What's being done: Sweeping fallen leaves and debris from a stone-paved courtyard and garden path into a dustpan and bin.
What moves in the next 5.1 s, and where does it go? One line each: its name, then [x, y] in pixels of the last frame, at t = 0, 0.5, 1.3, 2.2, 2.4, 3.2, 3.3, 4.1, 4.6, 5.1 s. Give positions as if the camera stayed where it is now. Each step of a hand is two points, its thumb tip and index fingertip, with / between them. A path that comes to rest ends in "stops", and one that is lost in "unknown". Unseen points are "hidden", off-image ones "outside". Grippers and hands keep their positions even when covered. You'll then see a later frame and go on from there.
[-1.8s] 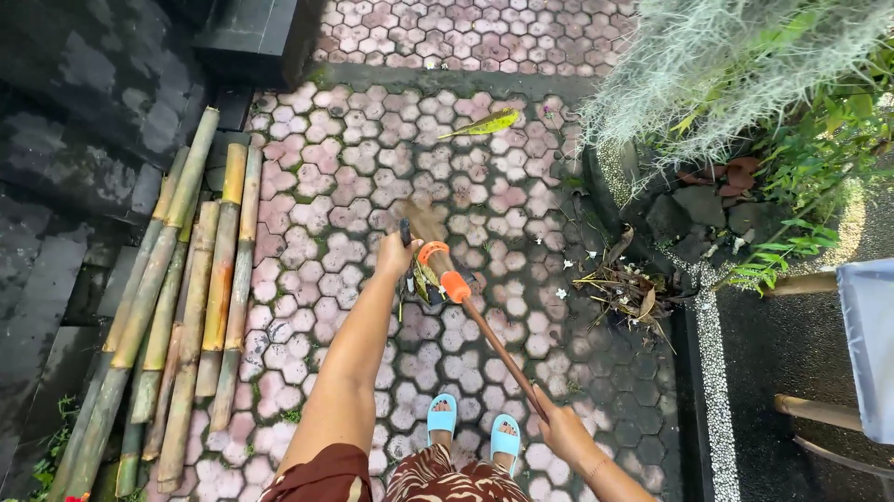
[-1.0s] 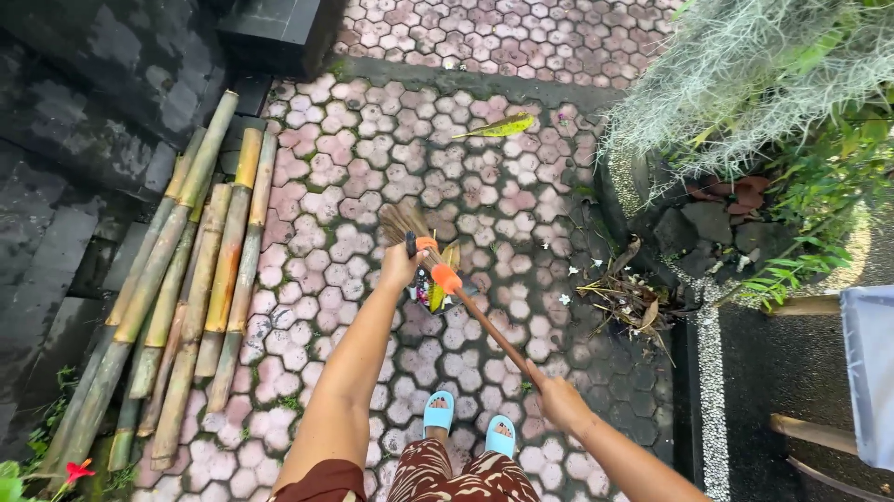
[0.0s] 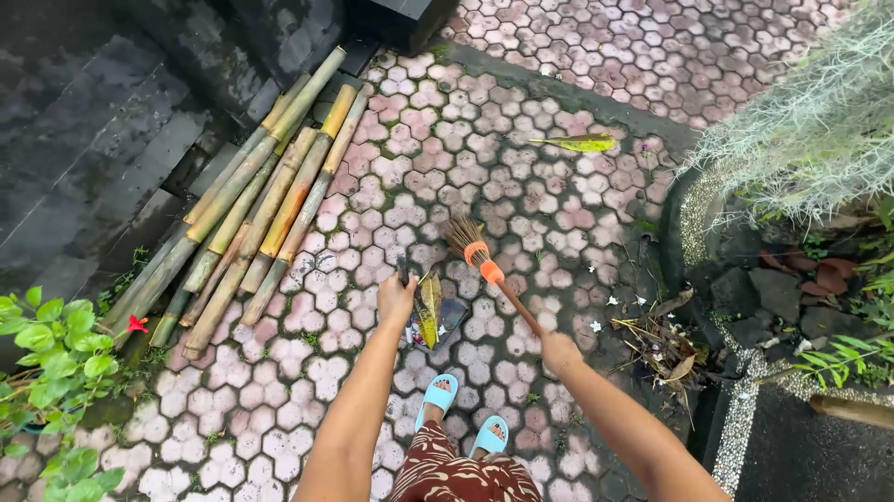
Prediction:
stick broom with orange collar: [492, 272] [496, 316] [491, 261] [497, 351] [493, 334] [494, 223] [505, 210] [613, 96] [579, 137] [541, 129]
long-handled dark dustpan: [436, 321] [433, 327] [451, 336] [439, 342] [436, 319] [452, 171] [458, 159] [516, 118] [515, 109] [502, 99]
long yellow-green leaf: [581, 144] [581, 144] [581, 144] [581, 144] [581, 144] [581, 144] [581, 144] [573, 138] [539, 172] [492, 176]
bunch of yellow and brown leaves: [429, 308] [424, 315] [441, 326] [444, 342] [441, 320] [450, 169] [460, 155] [512, 115] [513, 104] [502, 96]
left hand: [418, 281]/[413, 288] [410, 280]/[411, 286] [426, 285]/[422, 293] [436, 280]/[433, 290] [442, 257]/[433, 270] [470, 123]/[458, 131] [476, 108]/[459, 114] [524, 86]/[517, 91] [526, 78]/[519, 82] [519, 74]/[510, 77]
right hand: [551, 353]/[543, 334] [586, 419]/[565, 394] [568, 318]/[560, 301] [626, 448]/[593, 416] [603, 449]/[575, 416] [508, 349]/[514, 323] [517, 334]/[518, 313] [613, 146]/[613, 157] [584, 201]/[586, 205] [554, 215]/[559, 202]

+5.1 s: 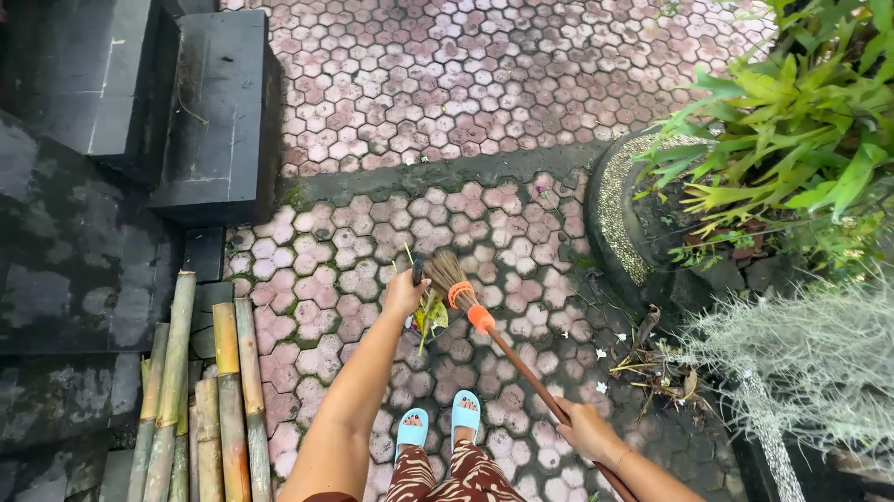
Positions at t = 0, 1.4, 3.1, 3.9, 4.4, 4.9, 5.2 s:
stick broom with orange collar: [481, 318] outside hidden outside outside outside outside
long-handled dark dustpan: [426, 318] outside outside outside outside outside outside
long yellow-green leaf: [432, 317] [497, 403] hidden hidden hidden hidden hidden
bunch of yellow and brown leaves: [425, 315] [527, 474] outside outside outside outside outside
left hand: [427, 280]/[419, 289] [592, 454]/[581, 450] outside unknown
right hand: [561, 431]/[552, 399] outside unknown

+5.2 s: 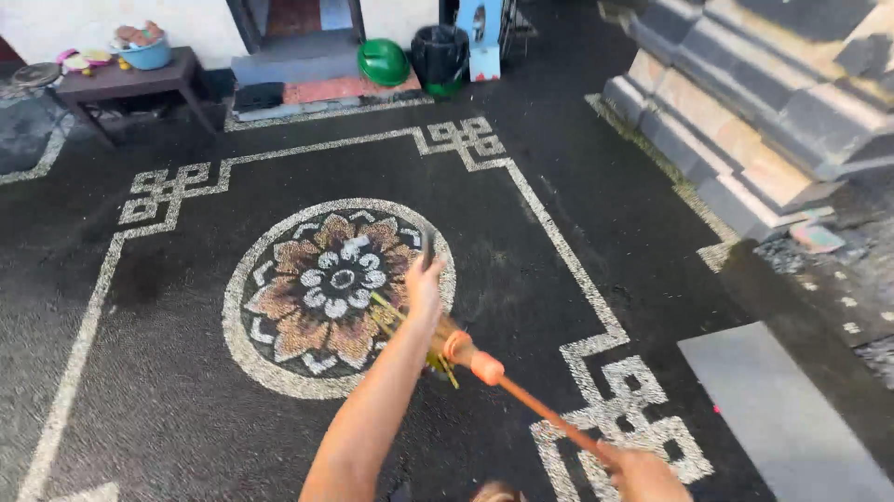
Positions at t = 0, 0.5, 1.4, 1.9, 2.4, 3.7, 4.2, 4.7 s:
stick broom with orange collar: [486, 367] [492, 188] [467, 41] outside outside [455, 5] stops
long-handled dark dustpan: [436, 351] [453, 157] [439, 14] outside outside outside outside outside
bunch of yellow and brown leaves: [439, 357] [454, 174] [441, 37] outside outside outside stops
left hand: [449, 257]/[432, 242] [450, 103]/[444, 106] outside outside outside outside stops
right hand: [617, 474]/[595, 443] [581, 237]/[569, 226] [521, 65]/[516, 61] [505, 13]/[501, 8] [481, 13]/[483, 10] [478, 27]/[481, 29] stops

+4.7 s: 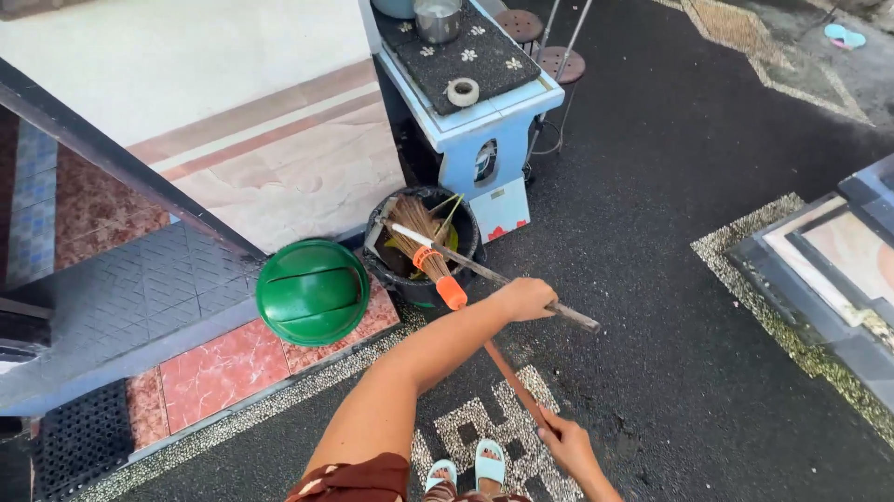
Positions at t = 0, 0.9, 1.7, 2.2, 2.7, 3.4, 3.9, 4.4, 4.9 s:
stick broom with orange collar: [451, 291] [473, 302] [486, 316] [540, 351] [554, 408] outside outside hidden hidden
long-handled dark dustpan: [395, 240] [390, 233] [366, 226] [381, 264] [476, 370] outside hidden hidden hidden
left hand: [550, 313]/[549, 308] [540, 288]/[537, 287] [532, 250]/[520, 250] [540, 272]/[530, 270] [636, 288]/[591, 301] outside unknown
right hand: [544, 430]/[543, 407] [562, 434]/[562, 408] [595, 451]/[590, 422] outside/[682, 497] outside outside outside unknown

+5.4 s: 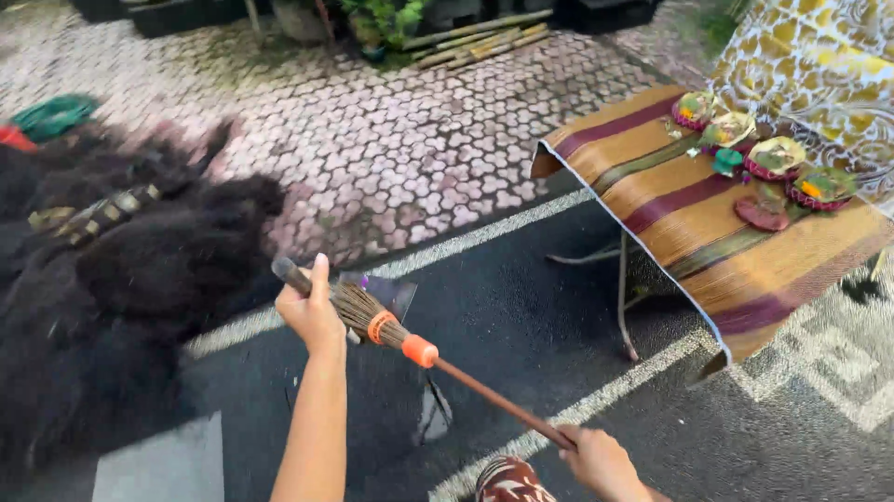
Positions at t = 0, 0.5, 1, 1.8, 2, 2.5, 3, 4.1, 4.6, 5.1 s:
stick broom with orange collar: [420, 350] [419, 202] [408, 124] [464, 72] [483, 61] [539, 61] [597, 61] [651, 61] [627, 84] [645, 65]
long-handled dark dustpan: [377, 305] [388, 138] [387, 59] [456, 25] [478, 26] [523, 35] [562, 47] [610, 32] [606, 51] [610, 45]
left hand: [319, 259]/[316, 298] [339, 106]/[338, 127] [360, 29]/[354, 45] outside/[445, 0] outside/[472, 5] [542, 8]/[532, 14] [581, 28]/[576, 34] [622, 29]/[617, 31] [619, 38]/[610, 49] [620, 30]/[609, 42]
right hand: [565, 453]/[556, 435] [513, 255]/[516, 253] [467, 174]/[470, 170] [486, 111]/[485, 111] [500, 97]/[496, 98] [528, 95]/[533, 99] [581, 91]/[586, 95] [642, 79]/[646, 83] [637, 103]/[639, 103] [647, 85]/[648, 90]

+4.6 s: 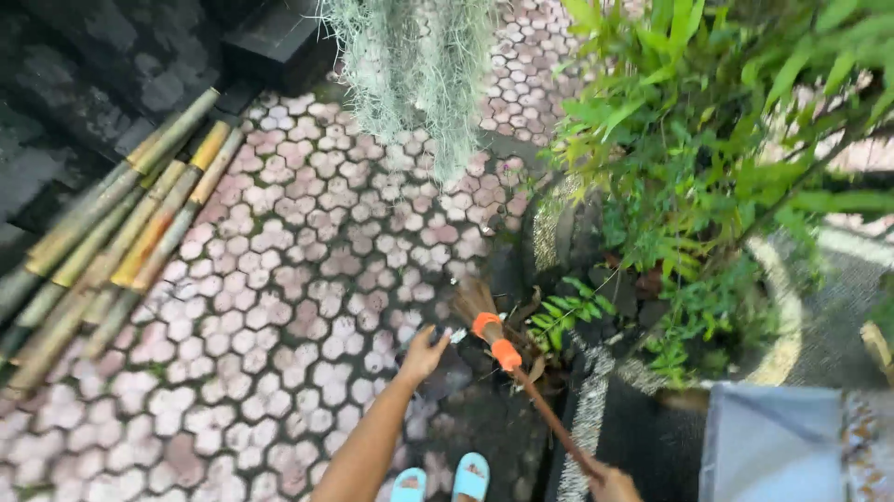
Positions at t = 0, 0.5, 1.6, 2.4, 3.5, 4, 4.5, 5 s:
stick broom with orange collar: [506, 356] [495, 267] [494, 395] [477, 417] [529, 441] [456, 423] [427, 441] [460, 436]
pile of dry leaves, twigs and white petals: [520, 354] [520, 354] [507, 362] [495, 359] [488, 362] [472, 372] [453, 382] [444, 382]
left hand: [450, 330]/[433, 326] [441, 316]/[421, 316] [481, 335]/[475, 341] [488, 348]/[474, 349] [479, 356]/[462, 354] [471, 352]/[454, 352] [463, 334]/[445, 340] [466, 351]/[447, 354]
right hand: [593, 479]/[583, 448] [540, 337]/[543, 338] outside outside outside outside outside outside

